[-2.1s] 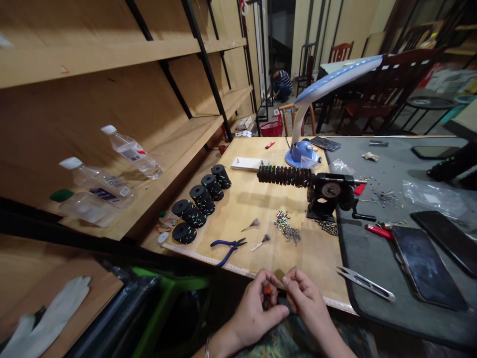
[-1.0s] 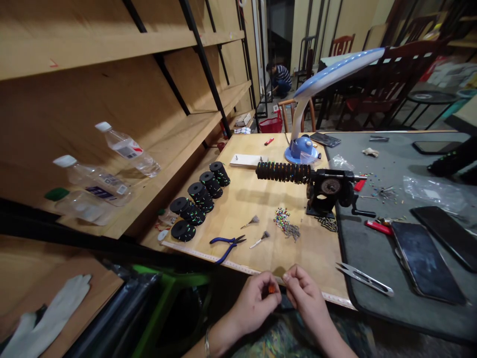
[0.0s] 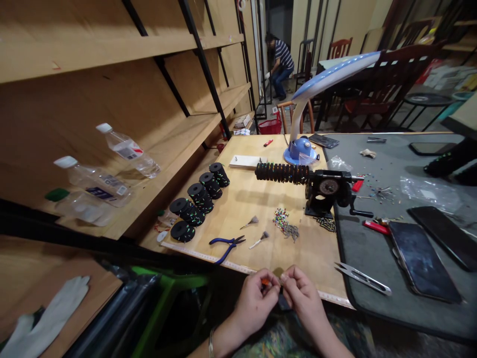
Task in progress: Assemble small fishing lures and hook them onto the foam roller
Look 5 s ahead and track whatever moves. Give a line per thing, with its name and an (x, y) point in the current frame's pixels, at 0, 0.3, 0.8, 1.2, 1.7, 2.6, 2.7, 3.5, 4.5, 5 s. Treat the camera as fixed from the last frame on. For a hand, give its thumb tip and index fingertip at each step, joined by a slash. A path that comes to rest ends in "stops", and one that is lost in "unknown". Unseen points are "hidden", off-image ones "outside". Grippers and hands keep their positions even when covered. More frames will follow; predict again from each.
orange-handled bundle of metal pins: (265, 281) (262, 271) (252, 255) (251, 264) (266, 265) (250, 253) (239, 242) hidden (221, 228) (221, 228)
white-handled bundle of metal pins: (262, 238) (262, 238) (262, 238) (262, 238) (262, 238) (262, 238) (262, 238) (262, 238) (265, 239) (278, 286)
left hand: (279, 287)/(278, 290) (275, 278)/(274, 276) (261, 254)/(259, 259) (267, 265)/(266, 265) (290, 263)/(284, 271) (263, 248)/(263, 254) (250, 237)/(250, 240) (229, 227)/(227, 220) (261, 243)/(268, 237) (286, 285)/(280, 286)
right hand: (283, 271)/(285, 284) (277, 279)/(282, 288) (286, 279)/(293, 289) (297, 273)/(298, 282) (295, 281)/(294, 288) (287, 271)/(292, 282) (292, 269)/(294, 280) (307, 264)/(306, 274) (305, 270)/(303, 281) (289, 279)/(288, 289)

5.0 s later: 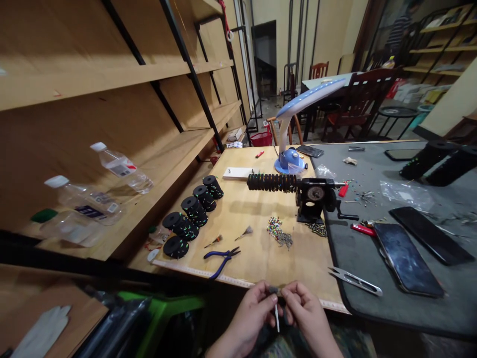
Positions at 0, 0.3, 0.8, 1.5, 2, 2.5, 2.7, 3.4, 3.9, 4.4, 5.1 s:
white-handled bundle of metal pins: (274, 296) (275, 299) (270, 296) (265, 293) (267, 296) (272, 301) (270, 301) (270, 297) (264, 280) (243, 264) (263, 283)
left hand: (281, 294)/(276, 297) (283, 294)/(278, 300) (285, 298)/(279, 301) (278, 293)/(273, 300) (276, 297)/(274, 302) (277, 304)/(277, 311) (277, 305)/(278, 311) (280, 301)/(281, 309) (274, 282)/(271, 286) (255, 265)/(254, 266) (278, 282)/(275, 290)
right hand: (284, 287)/(284, 299) (281, 289)/(283, 299) (282, 290)/(283, 300) (279, 297)/(283, 314) (280, 295)/(283, 310) (283, 290)/(283, 301) (285, 288)/(285, 299) (285, 287)/(285, 299) (280, 301)/(285, 310) (287, 295)/(293, 306) (288, 293)/(291, 306)

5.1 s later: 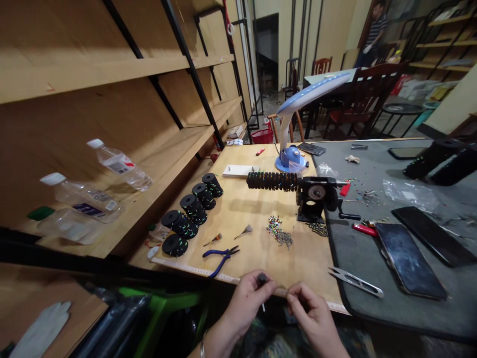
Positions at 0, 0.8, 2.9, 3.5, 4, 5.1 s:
white-handled bundle of metal pins: (262, 282) (270, 281) (252, 277) (252, 295) stops
left hand: (277, 282)/(273, 290) (277, 283)/(277, 293) (265, 281)/(264, 277) (262, 286)/(261, 289) (264, 283)/(268, 291) (265, 284)/(268, 292)
right hand: (286, 293)/(290, 306) (282, 287)/(280, 295) (320, 279)/(318, 287) (268, 297)/(273, 311) (264, 295)/(271, 310) (263, 298)/(270, 312)

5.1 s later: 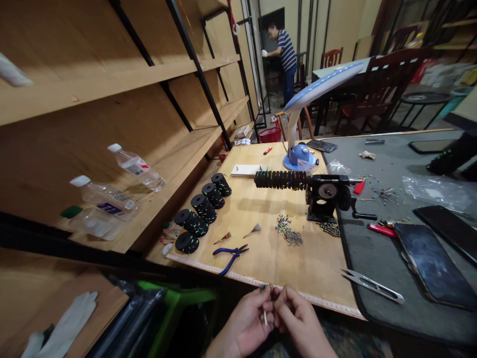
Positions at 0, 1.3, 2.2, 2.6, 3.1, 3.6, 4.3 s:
white-handled bundle of metal pins: (263, 296) (262, 291) (252, 279) (245, 275) (261, 286) (258, 292) (263, 286)
left hand: (275, 284)/(278, 292) (277, 286)/(276, 294) (266, 271)/(260, 280) (261, 273)/(255, 281) (274, 282)/(277, 292) (271, 289)/(270, 301) (272, 287)/(266, 289)
right hand: (273, 298)/(281, 312) (275, 288)/(277, 300) (279, 285)/(274, 290) (286, 266)/(279, 265) (279, 296)/(270, 270) (268, 301)/(269, 310) (289, 286)/(289, 296)

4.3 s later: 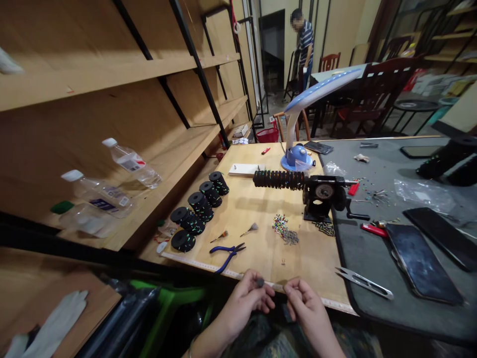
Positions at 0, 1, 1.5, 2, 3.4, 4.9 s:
white-handled bundle of metal pins: (260, 283) (271, 293) (272, 292) (271, 291) (264, 289) (270, 295)
left hand: (269, 284)/(263, 286) (281, 294)/(279, 298) (282, 292)/(280, 300) (281, 291)/(277, 300) (276, 291)/(272, 298) (271, 300)/(272, 307)
right hand: (286, 283)/(286, 293) (279, 288)/(279, 298) (280, 288)/(279, 296) (280, 286)/(280, 298) (275, 292)/(278, 307) (275, 289)/(277, 298)

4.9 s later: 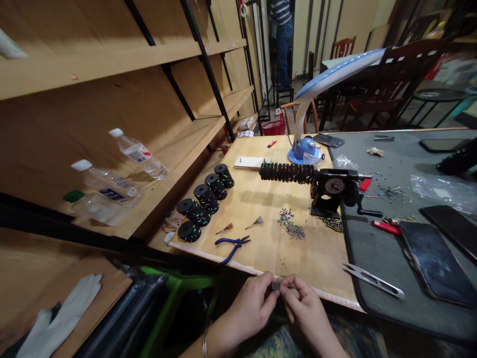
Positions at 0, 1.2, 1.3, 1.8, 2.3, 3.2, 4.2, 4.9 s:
white-handled bundle of metal pins: (275, 287) (276, 290) (276, 290) (272, 283) (272, 281) (274, 285) (270, 284) (251, 251)
left hand: (276, 293)/(277, 299) (283, 298)/(282, 300) (283, 298)/(283, 301) (283, 288)/(278, 293) (282, 286)/(278, 293) (282, 294)/(280, 296) (285, 286)/(286, 289) (262, 246)/(263, 247)
right hand: (281, 282)/(282, 291) (290, 274)/(288, 282) (289, 273)/(289, 281) (291, 276)/(290, 284) (292, 276)/(290, 284) (293, 275)/(292, 281) (289, 282)/(288, 289) (292, 284)/(300, 295)

